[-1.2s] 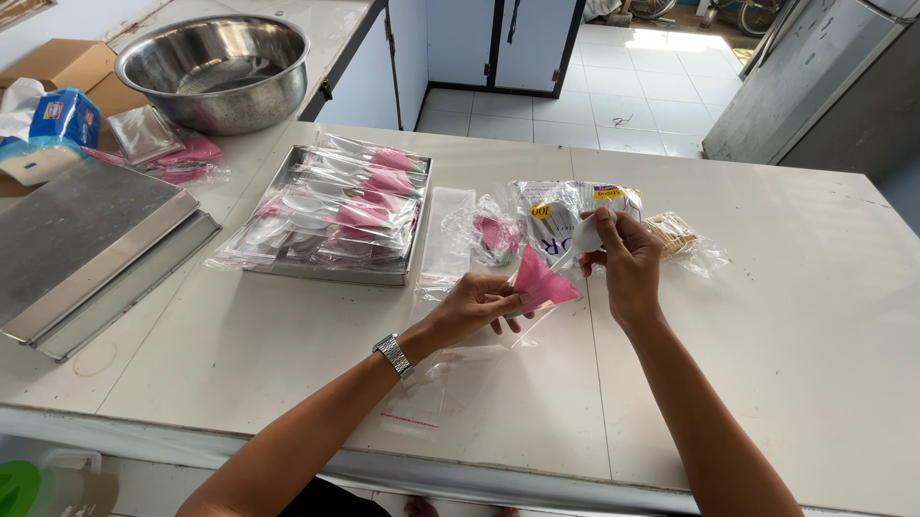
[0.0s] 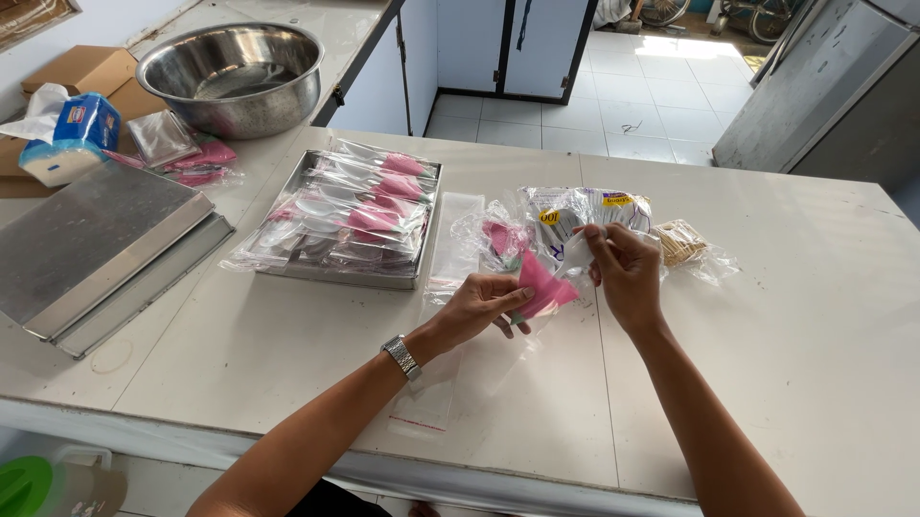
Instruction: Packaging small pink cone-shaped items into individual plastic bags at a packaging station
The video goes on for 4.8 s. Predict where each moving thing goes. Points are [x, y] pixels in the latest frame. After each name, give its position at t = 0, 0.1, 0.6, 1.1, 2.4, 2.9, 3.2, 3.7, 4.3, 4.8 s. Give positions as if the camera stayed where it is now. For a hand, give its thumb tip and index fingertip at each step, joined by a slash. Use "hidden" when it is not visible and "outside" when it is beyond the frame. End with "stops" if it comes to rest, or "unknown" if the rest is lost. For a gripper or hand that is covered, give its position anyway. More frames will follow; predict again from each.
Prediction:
small clear plastic bag: [517, 339] [519, 338] [510, 340] [505, 336] [506, 329] [498, 339] [505, 338] [504, 342] [502, 343] [496, 350]
pink cone-folded napkin: [540, 289] [539, 296] [535, 286] [530, 282] [511, 319] [495, 342] [502, 340] [501, 343] [499, 343] [492, 356]
white plastic spoon: [574, 257] [569, 259] [567, 257] [570, 249] [542, 272] [511, 288] [516, 284] [516, 287] [516, 289] [518, 301]
wooden toothpick: hidden hidden hidden hidden hidden hidden hidden hidden [717, 242] [646, 260]
left hand: [530, 292]/[537, 298] [532, 293]/[539, 299] [535, 297]/[534, 298] [533, 301]/[531, 296] [535, 308]/[538, 296] [534, 292]/[537, 283] [530, 291]/[533, 272] [530, 290]/[536, 275] [530, 290]/[537, 277] [538, 299]/[541, 302]
right hand: [594, 230]/[578, 237] [584, 235]/[570, 241] [589, 234]/[577, 233] [579, 240]/[577, 227] [554, 251]/[561, 254] [528, 272]/[525, 263] [641, 211]/[617, 219] [704, 267]/[708, 264] [728, 245]/[729, 244] [620, 242]/[618, 248]

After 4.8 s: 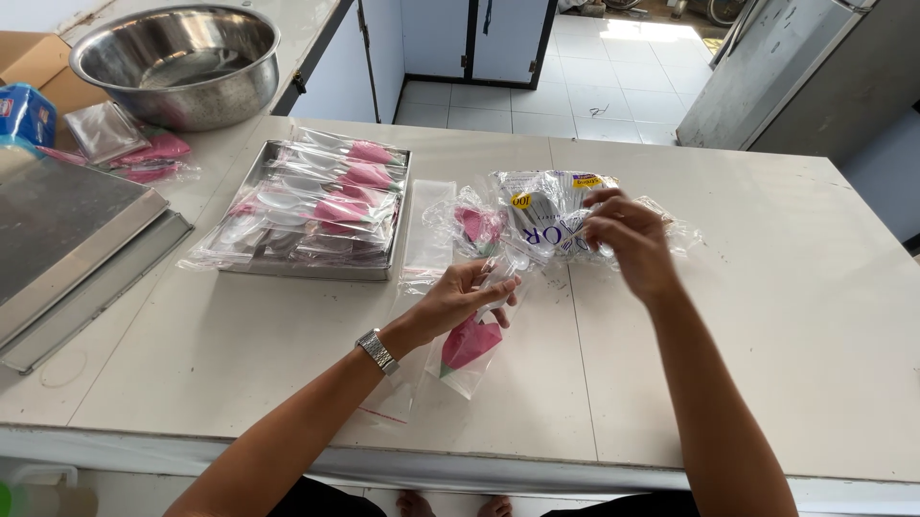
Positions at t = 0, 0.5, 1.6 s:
small clear plastic bag: [473, 337] [472, 342] [478, 274]
pink cone-folded napkin: [469, 343] [466, 348] [476, 294]
white plastic spoon: [493, 287] [493, 289] [476, 250]
wooden toothpick: [617, 240] [529, 266] hidden
left hand: [512, 284]/[516, 287] [517, 293]/[514, 296] [492, 251]/[499, 223]
right hand: [590, 223]/[588, 229] [547, 246]/[548, 253] [520, 254]/[509, 236]

